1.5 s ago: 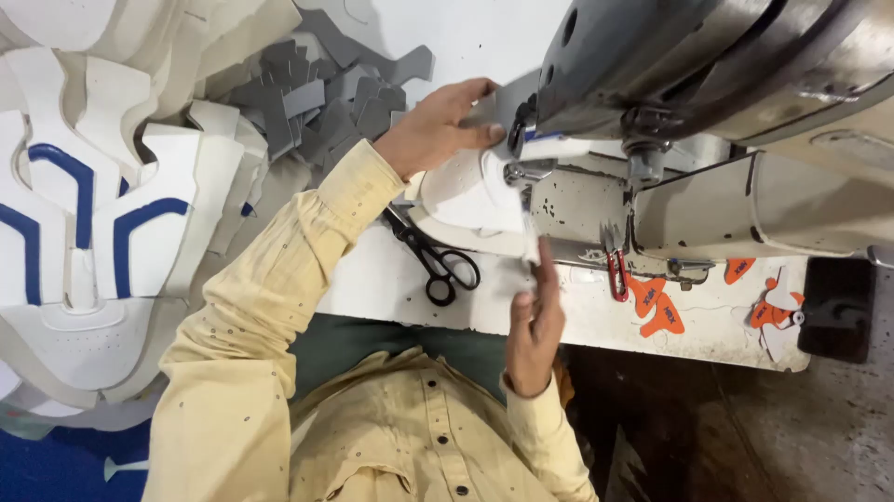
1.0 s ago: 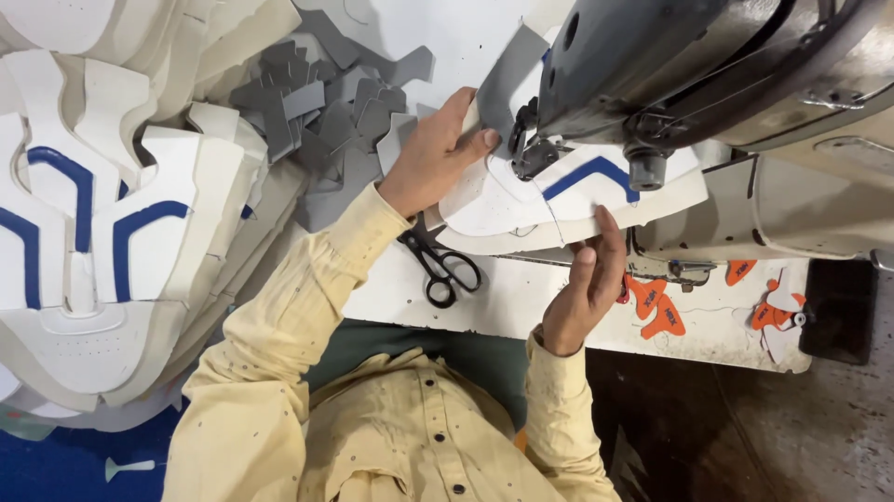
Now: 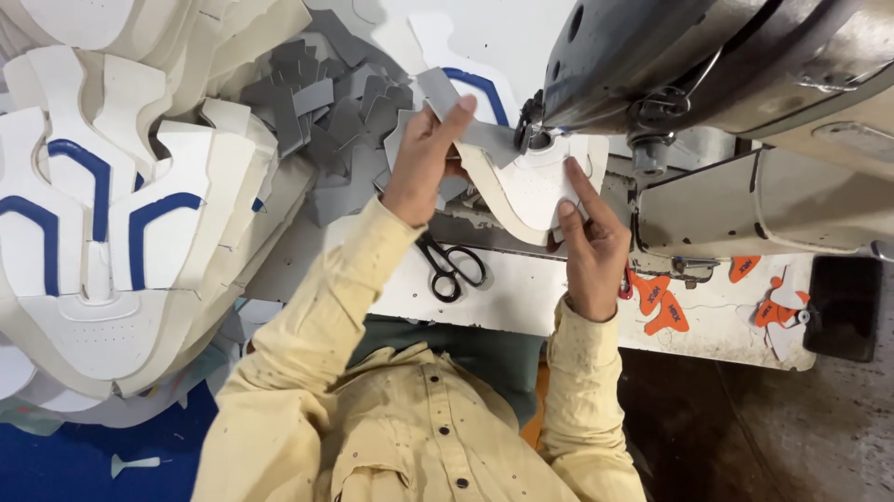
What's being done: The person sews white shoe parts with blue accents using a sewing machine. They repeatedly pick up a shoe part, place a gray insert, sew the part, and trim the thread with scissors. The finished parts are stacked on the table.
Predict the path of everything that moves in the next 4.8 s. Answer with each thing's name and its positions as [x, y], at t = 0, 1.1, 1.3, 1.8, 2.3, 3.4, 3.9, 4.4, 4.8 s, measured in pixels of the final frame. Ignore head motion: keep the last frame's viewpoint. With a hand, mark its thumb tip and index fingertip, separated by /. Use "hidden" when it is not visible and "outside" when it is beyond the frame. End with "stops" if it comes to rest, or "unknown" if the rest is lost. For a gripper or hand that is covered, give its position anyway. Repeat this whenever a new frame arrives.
white shoe upper with blue stripes and gray overlay: [517, 153] [475, 94] [468, 95] [453, 101] stops
white shoe upper with blue stripes: [98, 276] [98, 276] [98, 276] [104, 262] [420, 309] [474, 263] [466, 255] stops
gray insert piece: hidden hidden hidden hidden hidden [352, 195] [413, 257] [426, 254] [428, 255]
left hand: [467, 104]/[476, 114] [478, 118]/[487, 128] [466, 157]/[468, 140] [86, 286]/outside [346, 372]/[343, 301] [320, 207]/[314, 192] [402, 283]/[403, 278] [423, 271]/[415, 278] [423, 273]/[413, 277]
right hand: [559, 202]/[572, 164] [580, 160]/[588, 136] [596, 155]/[609, 131] [505, 262]/[513, 236] [487, 343]/[475, 286] [483, 289]/[494, 260] [486, 280]/[489, 232] [477, 280]/[480, 237] [464, 290]/[479, 233]

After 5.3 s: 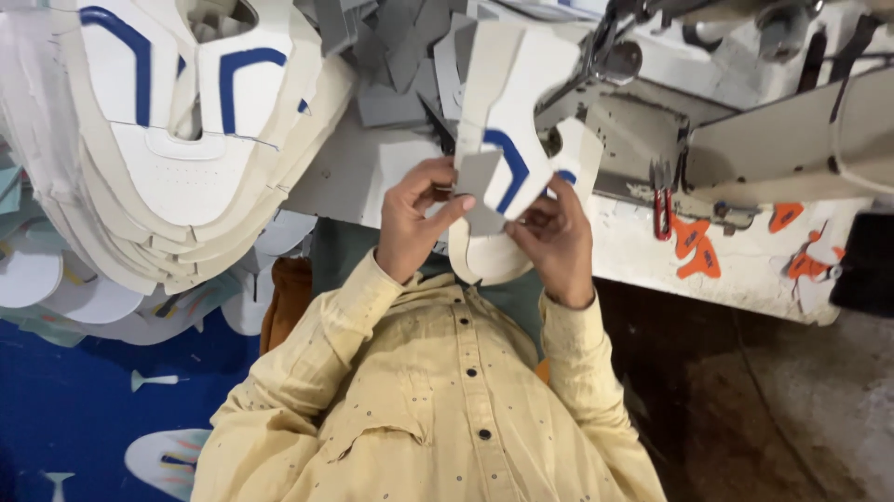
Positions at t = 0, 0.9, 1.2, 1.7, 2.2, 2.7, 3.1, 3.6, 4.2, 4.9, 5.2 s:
white shoe upper with blue stripes and gray overlay: [670, 35] [670, 35] [670, 35] [670, 35] [670, 35] [670, 35] [670, 35] outside outside outside hidden
white shoe upper with blue stripes: [520, 167] [533, 192] [551, 184] [525, 145] [564, 147] [591, 142] [612, 135] [608, 142] [608, 142] [608, 142] [599, 154]
gray insert piece: [479, 192] [496, 216] [494, 197] [478, 133] [532, 133] [564, 121] [581, 101] [574, 93] [574, 93] [574, 93] [560, 97]
black scissors: [440, 132] [440, 132] [440, 132] [440, 132] [440, 132] [440, 132] [440, 132] [474, 173] [516, 130] [437, 181] [480, 131]
left hand: [469, 199]/[462, 177] [511, 171]/[515, 172] [564, 145]/[535, 146] [562, 86]/[544, 98] [577, 62]/[542, 64] [569, 107]/[558, 75] [585, 65]/[577, 37] [501, 17]/outside outside outside [597, 116]/[550, 36]
right hand: [507, 226]/[533, 173] [519, 254]/[542, 224] [504, 236]/[543, 199] [485, 172]/[518, 146] [554, 176]/[574, 127] [595, 175]/[609, 112] [627, 144]/[643, 104] [485, 212]/[487, 179] [565, 177]/[469, 185] [443, 202]/[453, 207] [624, 219]/[607, 181]

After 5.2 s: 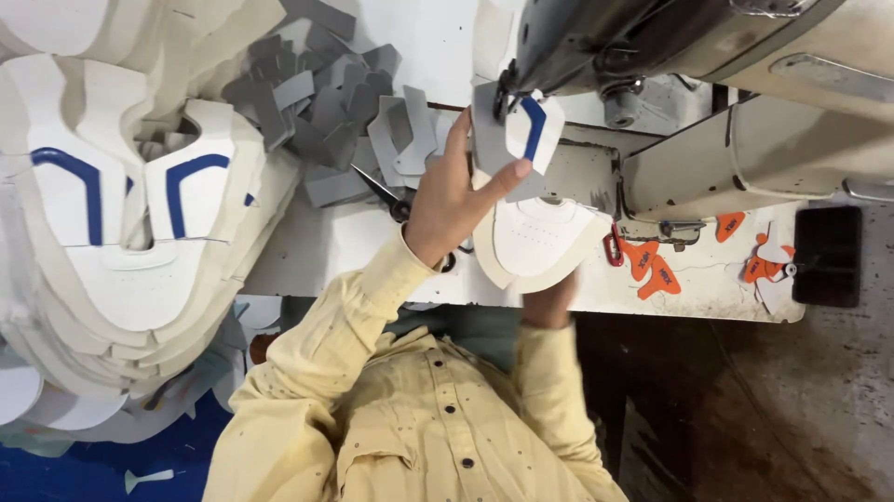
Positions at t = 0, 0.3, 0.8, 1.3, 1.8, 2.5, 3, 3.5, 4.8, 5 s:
white shoe upper with blue stripes: [538, 195] [559, 181] [533, 171] [533, 162] [531, 163] [475, 157] [475, 140] [529, 144] [465, 106] [462, 104]
gray insert piece: [496, 151] [488, 151] [493, 156] [504, 148] [510, 143] [488, 119] [495, 83] [498, 62] [453, 131] [447, 129]
left hand: [523, 166]/[475, 104] [511, 171]/[472, 111] [507, 157]/[482, 121] [501, 155]/[484, 125] [501, 132]/[493, 101] [485, 127]/[484, 85] [494, 97]/[495, 71] [489, 89]/[482, 59] [470, 140]/[462, 133] [463, 137]/[462, 141]
right hand: [579, 246]/[560, 213] [659, 187]/[712, 151] [527, 194]/[536, 189] [534, 191]/[538, 186] [537, 178]/[542, 173] [497, 160]/[496, 174] [535, 164]/[530, 151] [582, 229]/[591, 190] [573, 156]/[575, 127] [549, 155]/[558, 122]

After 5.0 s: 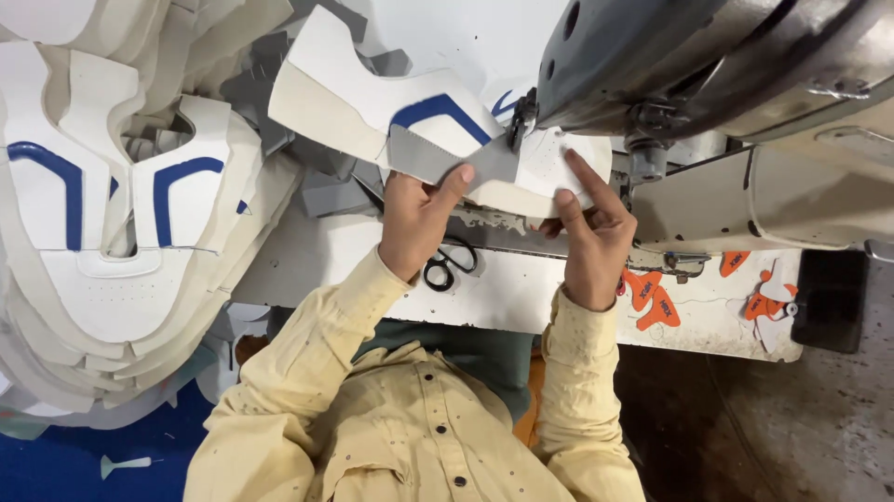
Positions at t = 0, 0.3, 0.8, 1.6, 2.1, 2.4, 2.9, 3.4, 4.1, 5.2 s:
white shoe upper with blue stripes: [468, 139] [463, 108] [470, 102] [436, 109] stops
white shoe upper with blue stripes: [119, 241] [119, 241] [119, 241] [88, 236] [408, 335] [516, 289] [522, 301] [484, 274] [473, 268] [473, 278]
gray insert piece: [450, 159] [451, 132] [466, 110] [438, 117] stops
gray insert piece: hidden hidden hidden hidden hidden hidden [403, 132] [375, 216] [432, 263] [441, 290]
left hand: [466, 168]/[465, 169] [469, 138]/[468, 141] [382, 191]/[380, 164] [103, 242]/outside [313, 371]/[318, 327] [485, 319]/[484, 286] [434, 146]/[431, 137] [362, 243]/[352, 216] [429, 293]/[425, 293] [434, 293]/[424, 293]
right hand: [556, 190]/[568, 155] [563, 163]/[575, 133] [599, 167]/[628, 127] [417, 308]/[403, 302] [484, 340]/[484, 298] [501, 315]/[535, 291] [525, 322]/[521, 306] [488, 291]/[496, 254] [485, 280]/[489, 240] [470, 323]/[488, 276]

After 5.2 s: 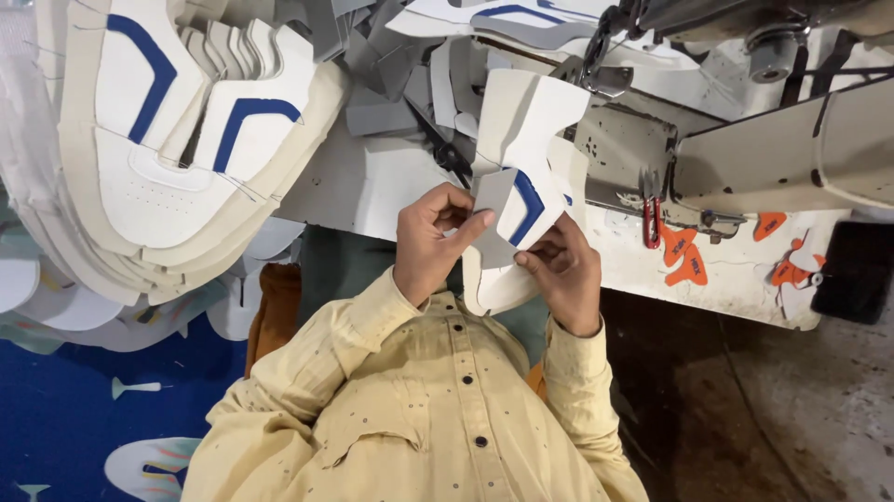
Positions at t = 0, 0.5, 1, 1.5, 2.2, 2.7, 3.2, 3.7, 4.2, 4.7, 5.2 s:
white shoe upper with blue stripes: [517, 20] [517, 20] [517, 20] [517, 20] [517, 20] [517, 20] [517, 20] [517, 20] outside outside hidden
white shoe upper with blue stripes: [531, 202] [522, 206] [530, 213] [538, 165] [531, 121] [593, 135] [603, 126] [621, 112] [612, 141] stops
gray insert piece: [520, 31] [520, 31] [520, 31] [520, 31] [520, 31] [520, 31] [520, 31] [520, 31] outside outside hidden
gray insert piece: [492, 216] [486, 225] [494, 231] [494, 159] [505, 97] [566, 114] [573, 99] [588, 75] [579, 91] stops
black scissors: [446, 153] [446, 153] [446, 153] [446, 153] [446, 153] [446, 153] [446, 153] [446, 153] [455, 169] [555, 94] [445, 178]
left hand: [488, 216]/[476, 216] [497, 198]/[496, 201] [510, 195]/[518, 184] [560, 131]/[557, 134] [568, 58]/[565, 70] [574, 93]/[556, 67] [570, 91]/[559, 65] [577, 74]/[566, 46] outside outside unknown
right hand: [516, 255]/[540, 208] [515, 260]/[540, 214] [514, 265]/[537, 231] [485, 204]/[520, 179] [503, 151]/[528, 128] [584, 177]/[592, 141] [597, 157]/[608, 121] [572, 270]/[565, 257] [472, 223]/[477, 207] [606, 131]/[518, 141] [438, 211]/[454, 215]

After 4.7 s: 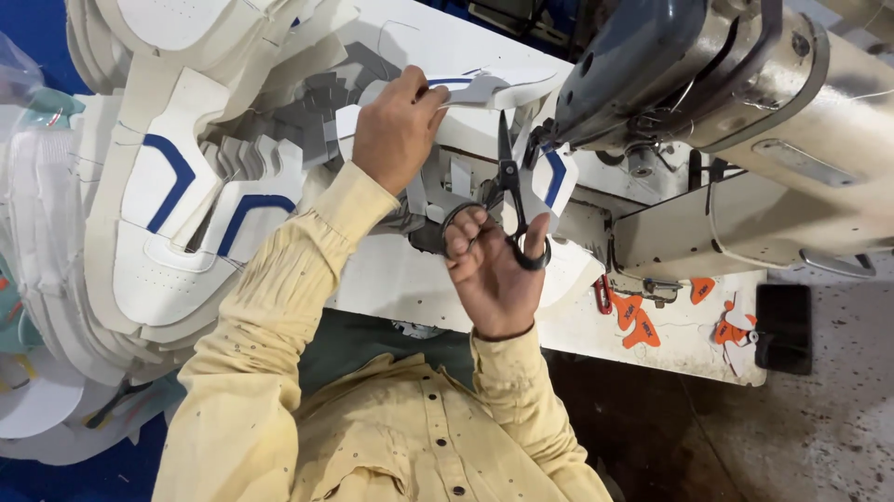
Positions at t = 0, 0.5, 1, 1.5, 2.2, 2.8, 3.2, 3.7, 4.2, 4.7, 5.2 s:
white shoe upper with blue stripes: [559, 223] [559, 223] [578, 212] [556, 204] [550, 200] [528, 195] [504, 190] [500, 184] [549, 186] [549, 182] [544, 166]
gray insert piece: [528, 188] [528, 188] [523, 179] [522, 182] [529, 173] [530, 165] [522, 161] [524, 128] [527, 108] [518, 109] [494, 121]
black scissors: [503, 195] [432, 253] [477, 200] stops
right hand: [548, 215]/[484, 224] [423, 284]/[437, 287] [621, 250]/[640, 210] [545, 225]/[554, 221] [549, 211]/[555, 215] [536, 203]/[536, 212] [520, 193]/[516, 202] [547, 258]/[550, 236] [575, 252]/[597, 223] [586, 238]/[609, 208] [554, 217]/[566, 185]

